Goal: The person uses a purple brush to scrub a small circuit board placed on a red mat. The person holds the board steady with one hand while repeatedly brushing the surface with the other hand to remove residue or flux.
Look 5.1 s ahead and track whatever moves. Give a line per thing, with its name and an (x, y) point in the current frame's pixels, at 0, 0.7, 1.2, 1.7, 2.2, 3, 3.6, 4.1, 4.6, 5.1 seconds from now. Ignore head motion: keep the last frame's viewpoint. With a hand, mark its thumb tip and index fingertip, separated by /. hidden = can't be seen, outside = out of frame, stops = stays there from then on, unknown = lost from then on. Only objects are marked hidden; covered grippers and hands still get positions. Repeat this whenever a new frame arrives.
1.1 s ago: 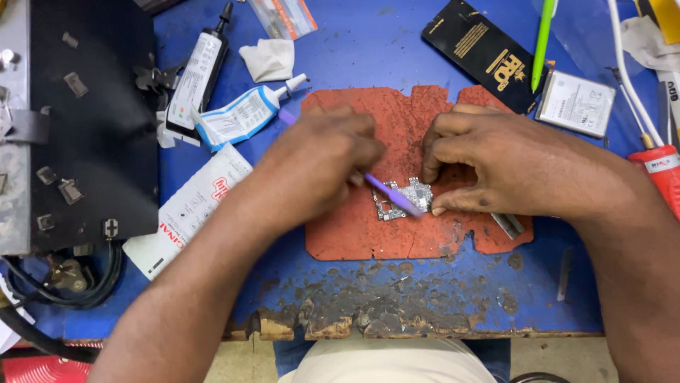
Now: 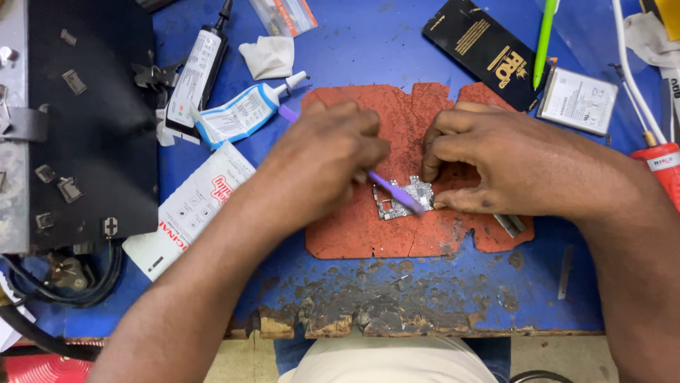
purple toothbrush: (378, 180) (377, 178) (380, 181) (368, 166) (379, 180) (390, 185) (390, 183) (373, 169) (376, 185) (380, 191)
left hand: (361, 175)/(369, 168) (361, 173)/(366, 167) (366, 176)/(378, 169) (348, 154)/(352, 154) (368, 173)/(378, 164) (368, 176)/(390, 170) (367, 171)/(384, 168) (357, 160)/(364, 155) (361, 185)/(369, 176) (366, 183)/(381, 180)
right hand: (442, 209)/(432, 176) (442, 209)/(430, 178) (441, 206)/(430, 177) (447, 202)/(434, 178) (441, 205)/(431, 178) (443, 189)/(426, 174) stops

